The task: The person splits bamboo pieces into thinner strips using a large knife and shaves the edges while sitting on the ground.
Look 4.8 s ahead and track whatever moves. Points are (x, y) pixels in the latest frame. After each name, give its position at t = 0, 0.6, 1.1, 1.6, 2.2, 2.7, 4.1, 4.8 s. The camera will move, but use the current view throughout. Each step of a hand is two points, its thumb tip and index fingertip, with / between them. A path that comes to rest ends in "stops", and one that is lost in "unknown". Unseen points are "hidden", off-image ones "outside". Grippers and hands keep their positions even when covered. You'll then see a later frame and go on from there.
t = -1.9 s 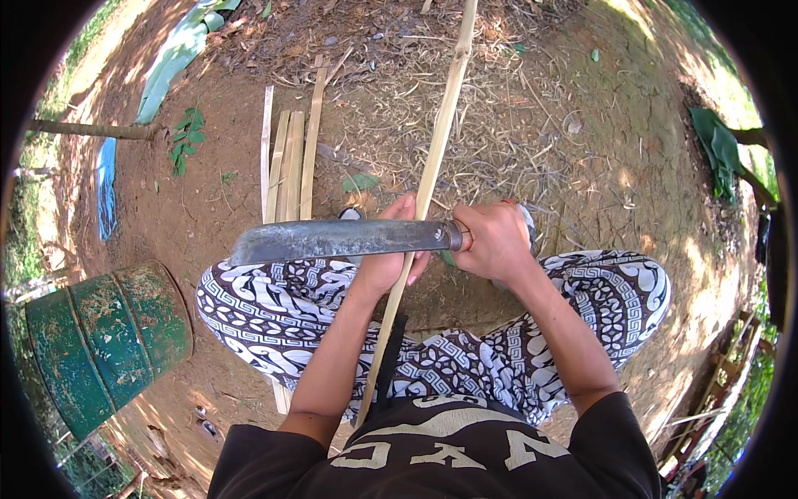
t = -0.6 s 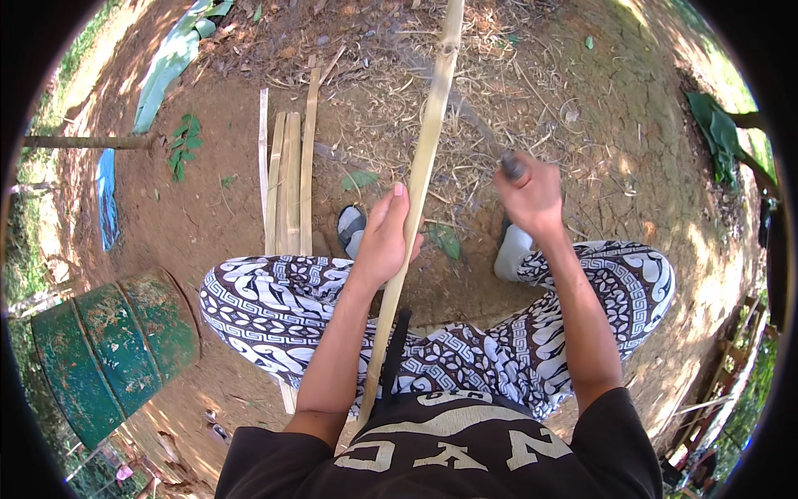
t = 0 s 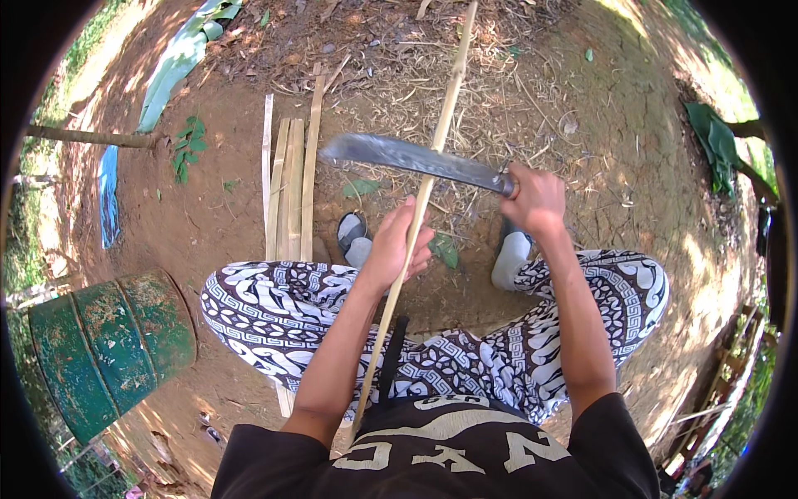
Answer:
large machete knife: (430, 162) (405, 207) (441, 208) (470, 121) (362, 256) (385, 230) (366, 243) (486, 89)
long bamboo strip: (418, 218) (436, 232) (441, 239) (414, 223) (412, 217) (404, 210) (415, 217) (404, 224)
left hand: (413, 198)/(423, 224) (420, 216)/(428, 243) (424, 235)/(429, 257) (401, 201)/(411, 221) (406, 206)/(417, 238) (398, 205)/(429, 213) (402, 200)/(413, 224) (385, 186)/(412, 201)
right hand: (508, 194)/(514, 190) (497, 204)/(506, 198) (530, 183)/(537, 182) (520, 191)/(525, 198) (442, 243)/(453, 232) (467, 221)/(476, 206) (449, 237)/(459, 229) (473, 177)/(484, 201)

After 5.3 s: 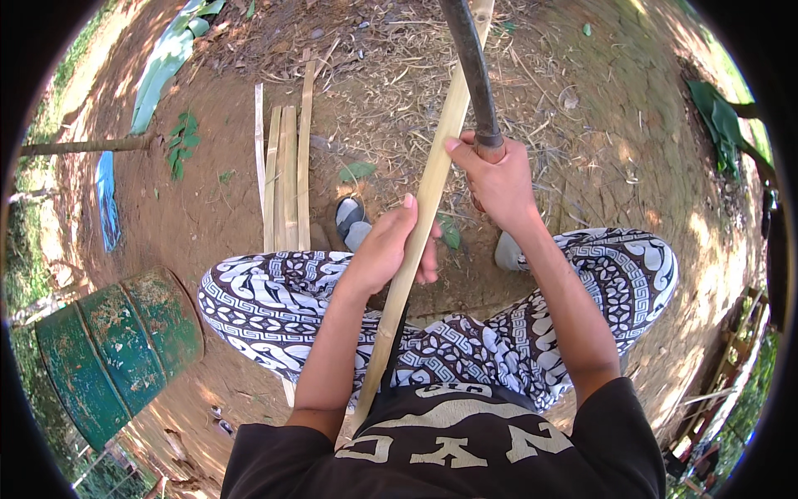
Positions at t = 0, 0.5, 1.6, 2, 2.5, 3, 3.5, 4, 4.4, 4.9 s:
large machete knife: (474, 69) (359, 202) (476, 75) (353, 230) (584, 62) (377, 146) (494, 78) (396, 167) (514, 67) (570, 96)
long bamboo strip: (425, 210) (405, 213) (383, 195) (403, 197) (404, 203) (400, 198) (406, 203) (416, 199) (410, 200) (407, 193)
left hand: (406, 194)/(430, 231) (389, 180)/(410, 219) (379, 179)/(386, 214) (381, 196)/(425, 224) (393, 199)/(398, 237) (388, 184)/(400, 223) (402, 201)/(403, 236) (410, 198)/(407, 229) (404, 197)/(404, 227) (384, 188)/(403, 226)
right hand: (448, 144)/(453, 158) (455, 211)/(464, 204) (507, 144)/(510, 141) (441, 215)/(449, 200) (582, 120)/(581, 131) (462, 181)/(472, 180) (541, 138)/(546, 138) (489, 169)/(495, 170) (530, 136)/(533, 144) (565, 143)/(567, 146)

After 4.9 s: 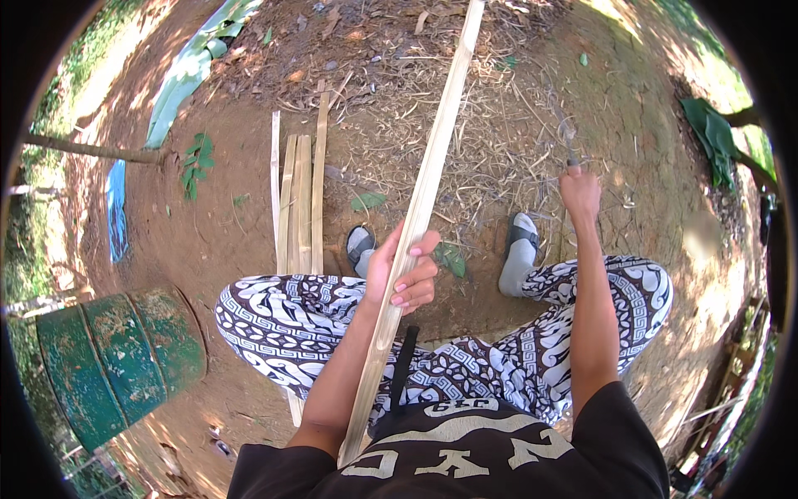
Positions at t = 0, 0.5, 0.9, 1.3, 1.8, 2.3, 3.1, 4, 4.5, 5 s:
large machete knife: (565, 127) (451, 114) (500, 59) (435, 75) (323, 188) (411, 4) outside (409, 228) (411, 307) (637, 147)
long bamboo strip: (418, 222) (418, 213) (405, 236) (383, 214) (351, 112) (352, 103) (364, 192) (461, 240) (491, 267) (497, 257)
left hand: (396, 218)/(414, 252) (391, 208)/(444, 201) (387, 228)/(432, 251) (369, 184)/(411, 210) (343, 135)/(378, 157) (341, 132)/(373, 162) (336, 105)/(407, 102) (446, 202)/(475, 225) (486, 216)/(498, 234) (472, 263)/(482, 278)
right hand: (561, 172)/(563, 175) (510, 181)/(525, 186) (570, 122)/(576, 124) (556, 109)/(565, 112) (429, 138)/(431, 122) (470, 55)/(480, 57) (480, 91)/(516, 129) (515, 266)/(525, 262) (507, 293)/(518, 281) (612, 213)/(612, 225)

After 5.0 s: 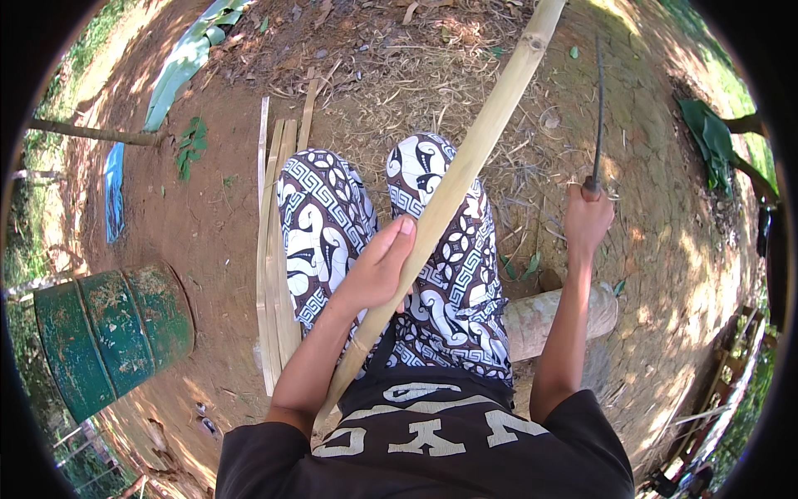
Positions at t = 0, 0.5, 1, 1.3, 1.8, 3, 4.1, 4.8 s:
large machete knife: (600, 125) (348, 245) (418, 211) (489, 137) (492, 158) (400, 265) (419, 267) (486, 216)
long bamboo strip: (436, 218) (416, 221) (431, 227) (432, 219) (436, 227) (454, 236) (480, 232) (486, 237)
left hand: (410, 221)/(424, 239) (398, 200)/(420, 217) (414, 210)/(425, 225) (413, 209)/(426, 224) (411, 255)/(421, 265) (436, 250)/(459, 269) (447, 265)/(452, 278) (449, 268)/(449, 298)
right hand: (573, 190)/(574, 202) (449, 257)/(464, 251) (495, 217)/(508, 216) (536, 204)/(544, 211) (536, 203)/(545, 208) (488, 276)/(497, 268) (503, 261)/(518, 260) (540, 260)/(552, 257)

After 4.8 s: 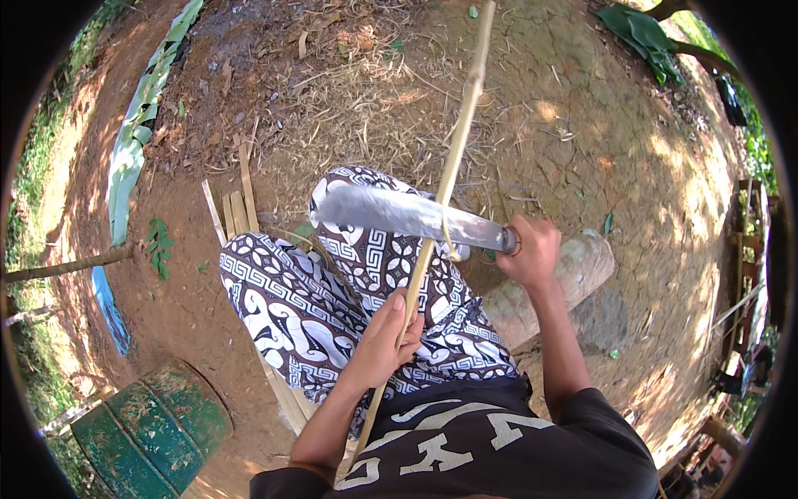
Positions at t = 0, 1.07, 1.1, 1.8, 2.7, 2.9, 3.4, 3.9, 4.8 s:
large machete knife: (430, 221) (483, 172) (477, 171) (439, 267) (562, 129) (528, 136) (374, 301) (565, 117) (407, 343)
long bamboo strip: (426, 249) (437, 258) (434, 255) (448, 265) (421, 278) (408, 278) (419, 264) (428, 284) (418, 260)
left hand: (399, 296)/(412, 323) (400, 316)/(407, 342) (402, 315)/(410, 342) (406, 333)/(414, 359) (387, 334)/(398, 360) (371, 319)/(393, 354) (391, 307)/(402, 342) (398, 319)/(411, 352) (403, 349)/(407, 335)
right hand: (502, 242)/(512, 234) (535, 201)/(541, 202) (542, 194)/(549, 196) (518, 222)/(525, 218) (551, 191)/(559, 202) (520, 213)/(532, 227) (461, 287)/(471, 281) (577, 168)/(583, 177) (451, 270)/(466, 279)

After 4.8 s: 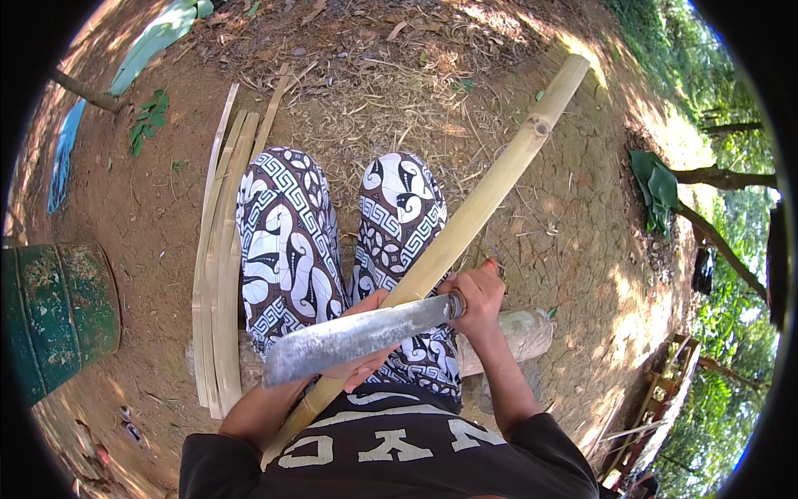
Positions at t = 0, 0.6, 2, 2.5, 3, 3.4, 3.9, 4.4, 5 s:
large machete knife: (380, 327) (587, 175) (389, 84) (339, 105) (347, 107) (342, 114) (350, 118) (381, 83) hidden
long bamboo strip: (436, 259) (333, 262) (205, 273) stops
black phone: hidden hidden (251, 320) (251, 320) (251, 320) (251, 320) (251, 320) (251, 320) (290, 326)
left hand: (398, 326)/(399, 317) (350, 296)/(356, 286) (288, 255)/(286, 254) (302, 302)/(295, 298) (262, 310)/(256, 317) (286, 317)/(284, 324) (297, 313)/(298, 317) (297, 281)/(298, 288) (290, 329)/(293, 322)
right hand: (448, 281)/(458, 294) (554, 235)/(561, 255) (417, 180)/(440, 201) (391, 146)/(414, 146) (407, 146)/(432, 147) (410, 149)/(424, 146) (417, 151)/(428, 151) (428, 134)/(448, 137) (503, 282)/(511, 295)

